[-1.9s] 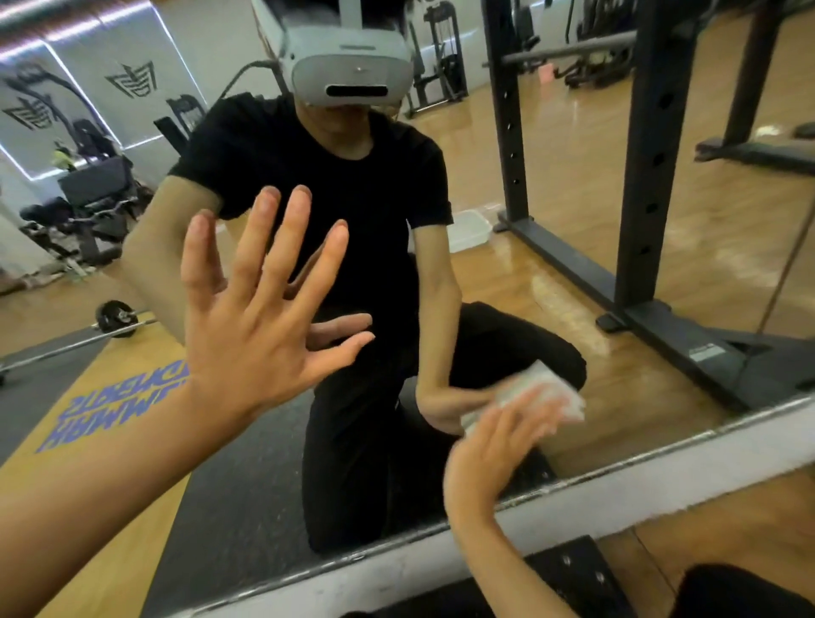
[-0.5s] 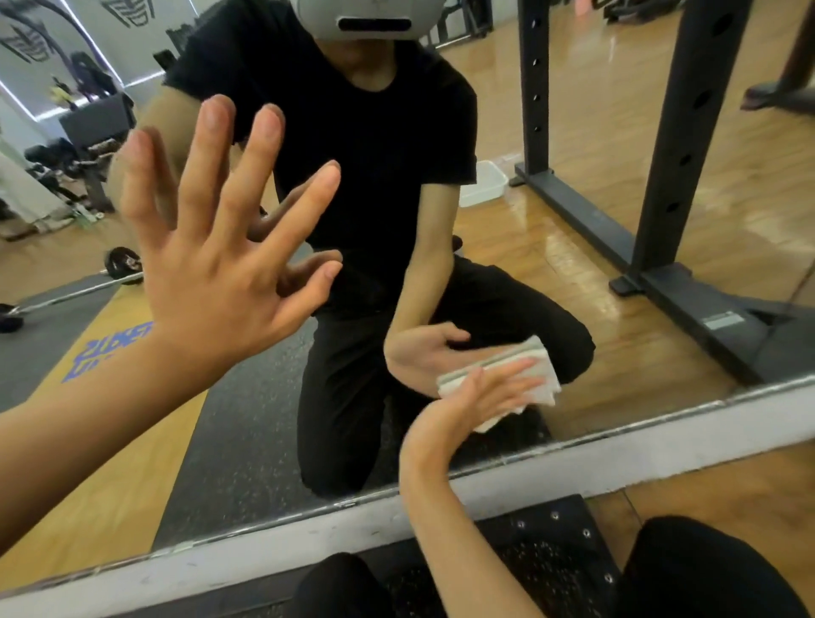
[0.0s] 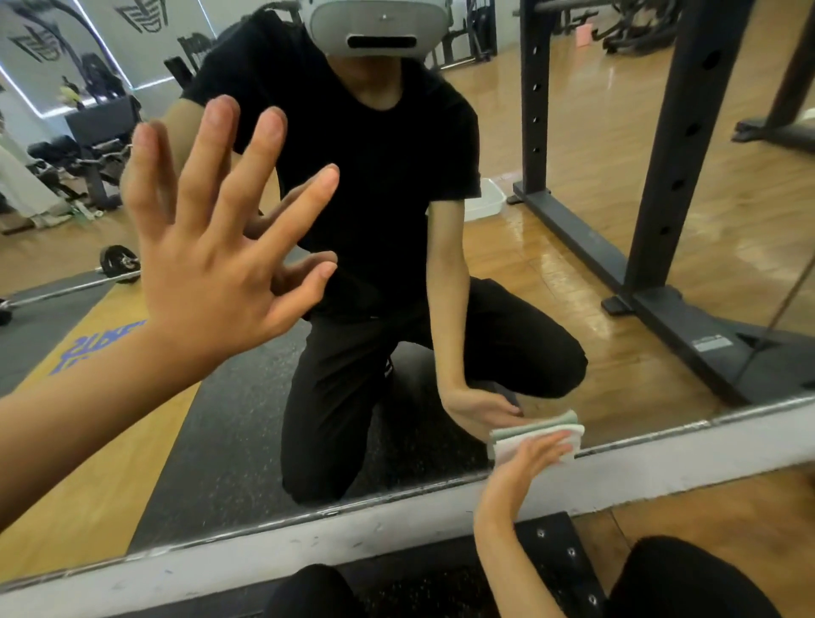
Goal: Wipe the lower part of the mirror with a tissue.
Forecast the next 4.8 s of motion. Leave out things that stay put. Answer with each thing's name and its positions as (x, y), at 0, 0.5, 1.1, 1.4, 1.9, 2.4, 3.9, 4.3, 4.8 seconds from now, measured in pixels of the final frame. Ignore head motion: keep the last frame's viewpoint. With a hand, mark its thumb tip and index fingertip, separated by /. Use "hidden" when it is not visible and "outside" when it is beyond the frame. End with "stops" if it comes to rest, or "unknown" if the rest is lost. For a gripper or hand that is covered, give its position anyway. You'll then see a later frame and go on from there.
folded white tissue: (515, 363) (536, 332) (540, 219) (549, 187) (553, 194) (554, 116) outside outside (650, 0)
left hand: (319, 246)/(307, 155) (320, 245)/(309, 155) (323, 246)/(310, 153) (324, 242)/(312, 152) (327, 247)/(314, 152) (331, 248)/(320, 156) (472, 237)/(479, 116) (467, 233)/(474, 117) (463, 230)/(478, 116)

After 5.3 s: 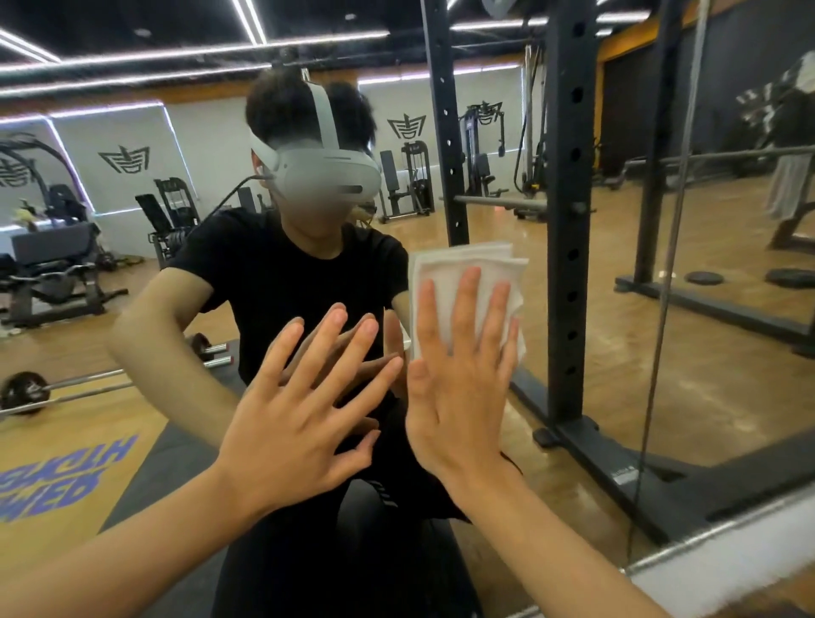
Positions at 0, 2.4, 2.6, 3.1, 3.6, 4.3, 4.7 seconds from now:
folded white tissue: (469, 306) (518, 585) (542, 568) (508, 430) (515, 311) (537, 293) (562, 400)
left hand: (370, 416)/(388, 342) (382, 450)/(401, 365) (377, 427)/(388, 359) (376, 444)/(401, 374) (378, 431)/(399, 368) (383, 437)/(413, 379) (376, 422)/(401, 365)
right hand: (416, 346)/(438, 276) (518, 567)/(542, 572) (531, 546)/(566, 555) (446, 461)/(485, 404) (439, 350)/(481, 284) (479, 337)/(500, 274) (520, 437)/(541, 381)

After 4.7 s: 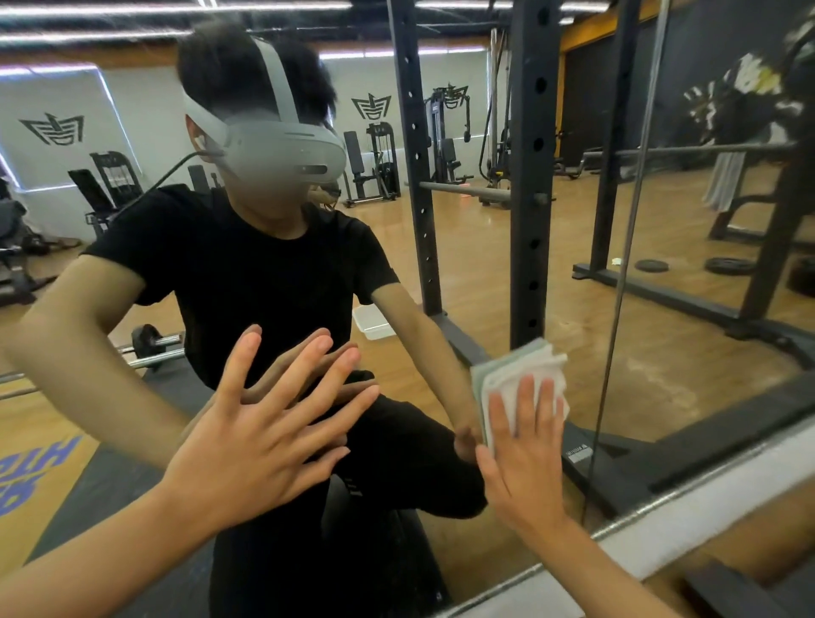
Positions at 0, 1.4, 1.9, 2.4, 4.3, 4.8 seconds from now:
folded white tissue: (523, 395) (603, 298) (592, 369) (584, 425) (552, 537) (499, 568)
left hand: (336, 425)/(363, 366) (333, 435)/(358, 369) (194, 368)/(293, 334) unknown
right hand: (483, 433)/(504, 377) (551, 312)/(593, 282) unknown

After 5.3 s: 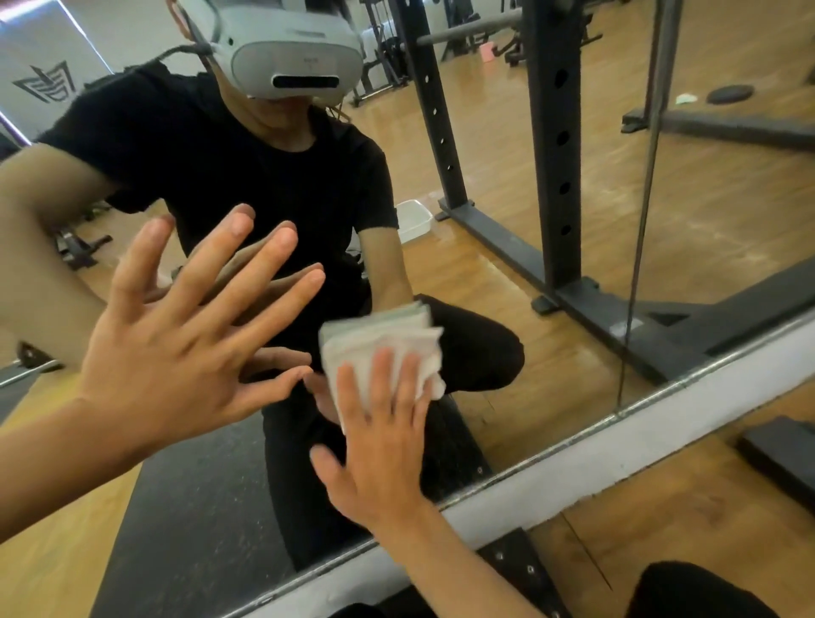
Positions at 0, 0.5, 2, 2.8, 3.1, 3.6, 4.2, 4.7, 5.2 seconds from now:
folded white tissue: (385, 370) (453, 398) outside outside outside (410, 419) hidden hidden hidden
left hand: (295, 343)/(293, 254) (301, 346)/(305, 259) (307, 346)/(258, 221) (303, 346)/(247, 213) (302, 348)/(251, 217) (241, 607)/(248, 464) unknown
right hand: (310, 435)/(344, 355) (404, 420)/(449, 371) outside outside outside (396, 433)/(424, 414) unknown

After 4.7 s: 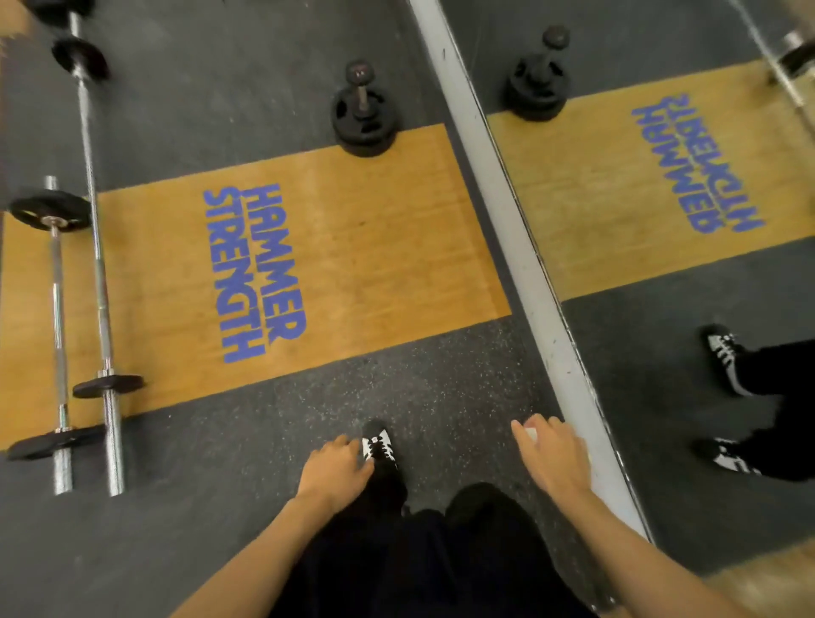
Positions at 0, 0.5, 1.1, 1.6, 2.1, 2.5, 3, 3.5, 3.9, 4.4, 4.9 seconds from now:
folded white tissue: (532, 435) (461, 235) (402, 39) outside (349, 15) (360, 54) (367, 11) (372, 1) (372, 4) outside (366, 0)
left hand: (369, 456)/(357, 451) (334, 227)/(328, 233) (323, 21)/(320, 33) outside (346, 1)/(346, 18) (358, 32)/(356, 46) (361, 10)/(364, 1) (367, 0)/outside (368, 2)/(368, 0) outside outside
right hand: (518, 421)/(525, 432) (445, 223)/(453, 236) (392, 31)/(399, 44) outside (354, 8)/(361, 18) (363, 49)/(367, 56) (370, 4)/outside outside outside outside outside

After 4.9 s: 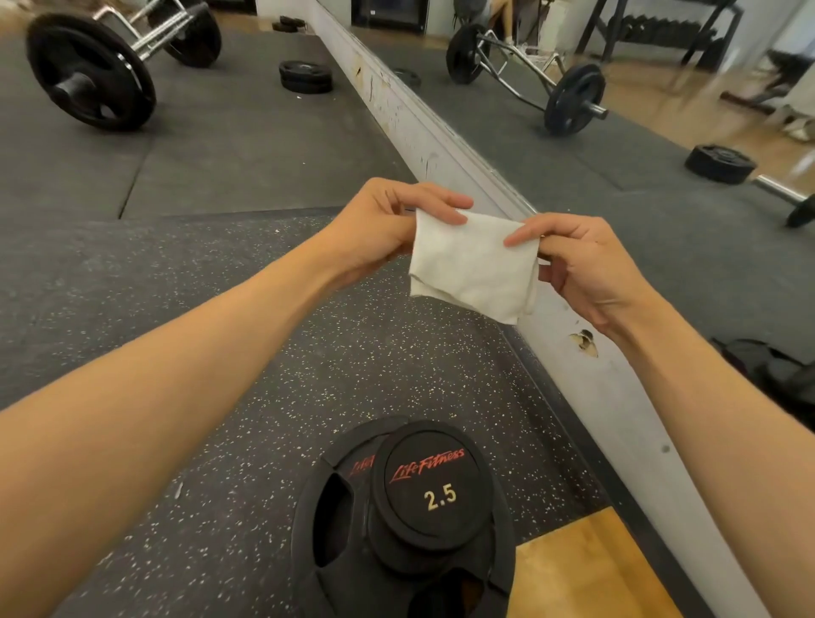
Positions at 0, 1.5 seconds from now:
folded white tissue: (474, 264) (442, 474)
left hand: (429, 239)/(460, 228) (416, 499)/(424, 417)
right hand: (523, 250)/(509, 247) (467, 515)/(463, 445)

